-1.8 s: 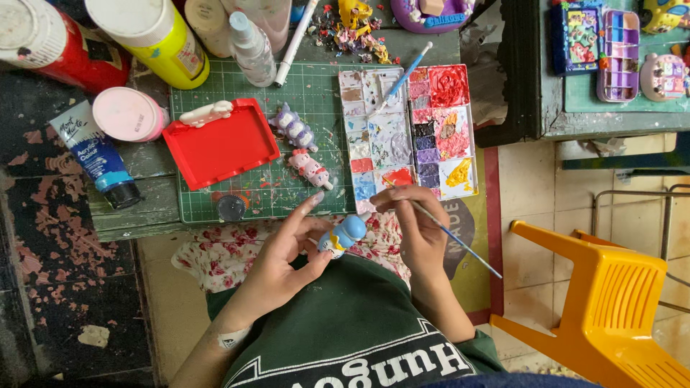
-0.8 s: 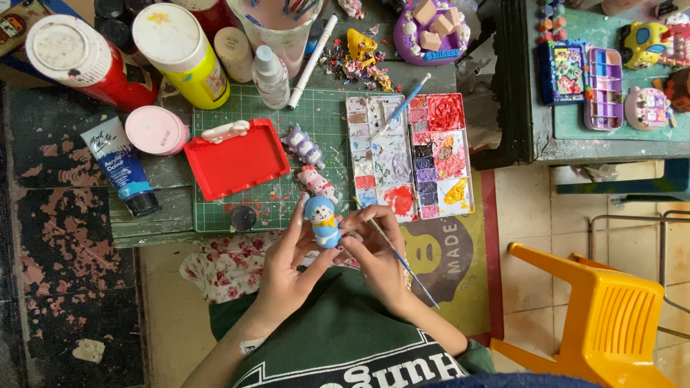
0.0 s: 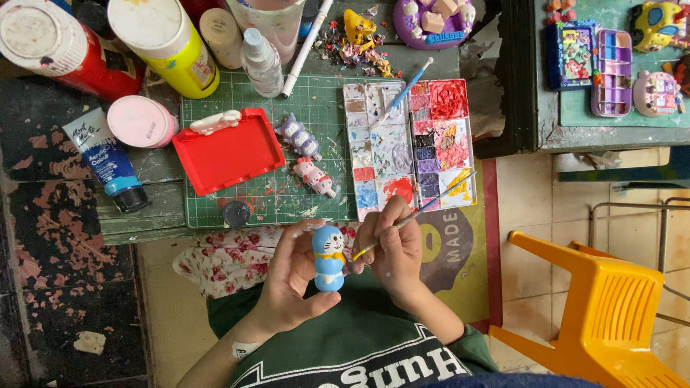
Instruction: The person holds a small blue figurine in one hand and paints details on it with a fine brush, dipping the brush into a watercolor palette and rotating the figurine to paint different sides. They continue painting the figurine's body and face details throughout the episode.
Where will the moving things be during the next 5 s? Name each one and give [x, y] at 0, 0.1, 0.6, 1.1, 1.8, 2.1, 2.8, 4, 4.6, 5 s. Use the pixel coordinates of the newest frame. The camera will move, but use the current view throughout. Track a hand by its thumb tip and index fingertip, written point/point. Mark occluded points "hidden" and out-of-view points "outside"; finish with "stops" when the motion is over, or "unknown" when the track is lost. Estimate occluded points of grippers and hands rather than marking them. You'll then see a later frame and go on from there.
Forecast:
thin blue paintbrush: [415, 214] [417, 216] [424, 221] [424, 223] [516, 208] [503, 204] [510, 206] [424, 230] [436, 237] [434, 236]
left hand: [338, 296]/[321, 221] [338, 297]/[322, 222] [341, 302]/[326, 228] [341, 302]/[326, 229] [329, 286]/[312, 219] [327, 289]/[312, 222] [327, 290]/[312, 223] [346, 305]/[334, 232] stops
right hand: [392, 227]/[386, 230] [392, 229]/[386, 232] [392, 236]/[383, 237] [389, 239]/[381, 239] [492, 189]/[488, 193] [480, 192]/[476, 199] [481, 189]/[480, 199] [393, 238]/[388, 241] [395, 248]/[392, 246] [391, 246]/[389, 245]

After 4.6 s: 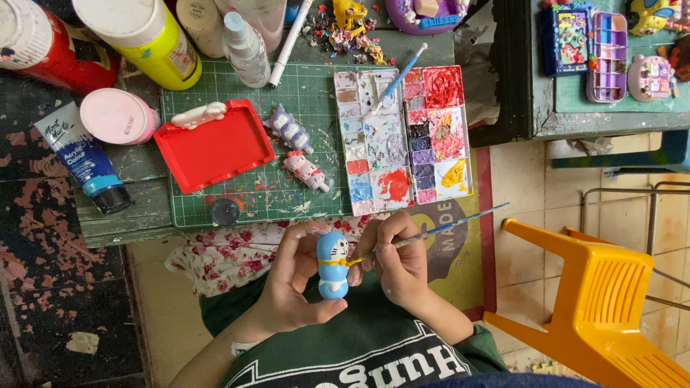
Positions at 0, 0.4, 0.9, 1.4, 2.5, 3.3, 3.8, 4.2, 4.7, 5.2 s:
left hand: [342, 305]/[326, 228] [343, 304]/[325, 228] [341, 305]/[324, 231] [341, 304]/[324, 229] [339, 304]/[318, 227] [337, 302]/[320, 228] [340, 301]/[322, 227] [340, 301]/[323, 226] [330, 294]/[331, 225] [322, 290]/[350, 241]

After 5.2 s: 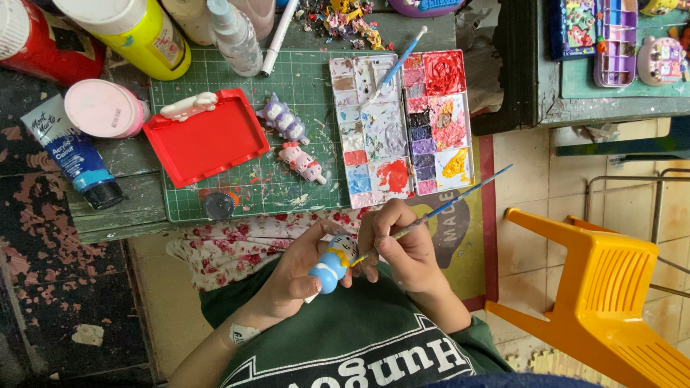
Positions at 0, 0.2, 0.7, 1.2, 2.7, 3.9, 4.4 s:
thin blue paintbrush: [432, 214] [424, 212] [426, 213] [425, 213] [426, 207] [435, 226] [437, 229]
left hand: [319, 283]/[349, 232] [314, 281]/[348, 236] [316, 280]/[351, 240] [316, 281]/[351, 241] [314, 268]/[350, 232] [301, 259]/[349, 235] [302, 259]/[349, 233]

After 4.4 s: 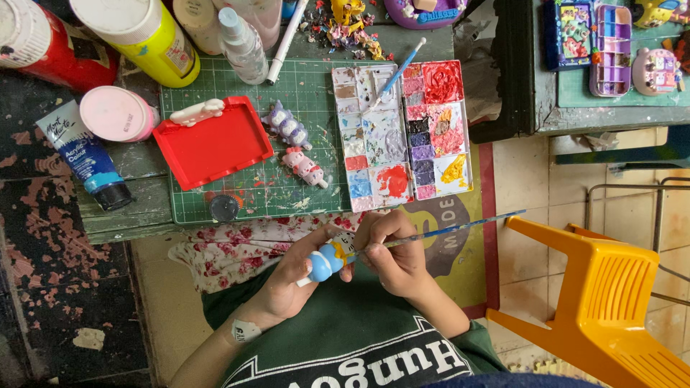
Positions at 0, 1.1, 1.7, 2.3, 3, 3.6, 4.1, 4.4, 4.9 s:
small blue cat figurine: [330, 257] [331, 257] [330, 256] [331, 255] [331, 257] [331, 259] [335, 255] [321, 235] [320, 231]
thin blue paintbrush: [436, 233] [436, 229] [439, 237] [438, 233] [438, 236] [439, 238] [438, 228] [435, 209] [410, 225]
left hand: [304, 261]/[350, 238] [305, 262]/[349, 237] [304, 260]/[350, 234] [304, 261]/[348, 234] [303, 262]/[350, 239] [307, 262]/[351, 239] [312, 266]/[348, 230] [332, 262]/[321, 210] [335, 259]/[320, 210]
right hand: [373, 247]/[377, 244] [378, 244]/[380, 244] [373, 248]/[378, 247] [378, 244]/[381, 243] [372, 248]/[377, 247] [371, 249]/[376, 247] [388, 231]/[387, 231] [415, 201]/[408, 205] [375, 227]/[380, 224]

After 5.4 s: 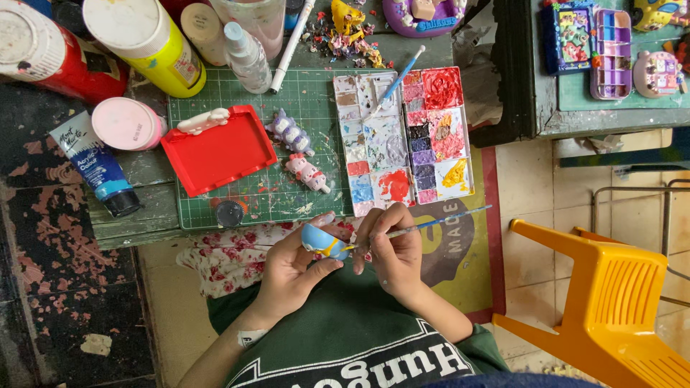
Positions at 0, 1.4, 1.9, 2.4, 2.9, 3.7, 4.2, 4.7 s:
small blue cat figurine: [325, 242] [327, 245] [327, 244] [322, 226] [313, 217] [301, 198] [328, 194] [328, 223]
thin blue paintbrush: [417, 227] [416, 221] [418, 218] [440, 213] [421, 213] [376, 254] [401, 233] [426, 248]
left hand: [335, 264]/[330, 218] [338, 268]/[339, 230] [336, 265]/[338, 228] [329, 252]/[320, 214] [324, 238]/[304, 220] [325, 220]/[287, 181] [326, 223]/[305, 171] [317, 244]/[306, 205]
right hand: [380, 232]/[381, 231] [374, 229]/[376, 229] [376, 223]/[378, 224] [414, 206]/[414, 207] [383, 213]/[385, 211] [337, 227]/[351, 210] [358, 207]/[380, 194] [395, 206]/[393, 196]

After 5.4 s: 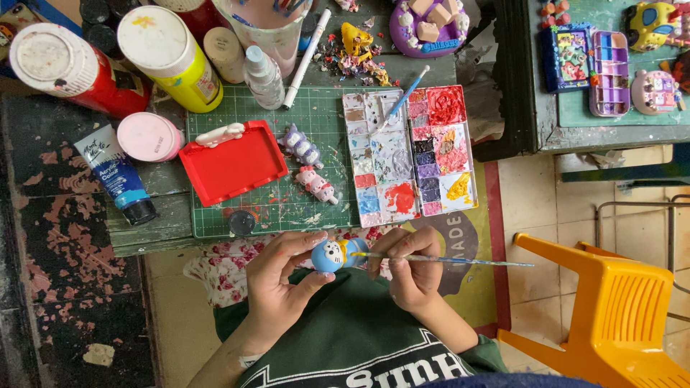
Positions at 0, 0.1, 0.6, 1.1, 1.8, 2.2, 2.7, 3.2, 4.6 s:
small blue cat figurine: [340, 254] [334, 254] [320, 247] [343, 260] [359, 230] [336, 235] [381, 201] [335, 203] [313, 222]
thin blue paintbrush: [442, 260] [483, 252] [496, 216] [412, 264] [416, 238] [384, 230] [433, 219] [388, 207] [394, 229]
left hand: [331, 272]/[320, 236] [324, 270]/[313, 236] [306, 262]/[297, 231] [326, 274]/[328, 255] [293, 235]/[286, 200] [327, 253]/[314, 223] [255, 269]/[245, 251] [245, 260]/[240, 257] [337, 233]/[284, 218]
right hand: [395, 258]/[400, 252] [431, 237]/[434, 236] [468, 199]/[473, 201] [375, 267]/[389, 245] [371, 239]/[399, 220] [355, 233]/[362, 212] [400, 206]/[415, 191] [352, 206]/[368, 186] [378, 206]/[366, 201]

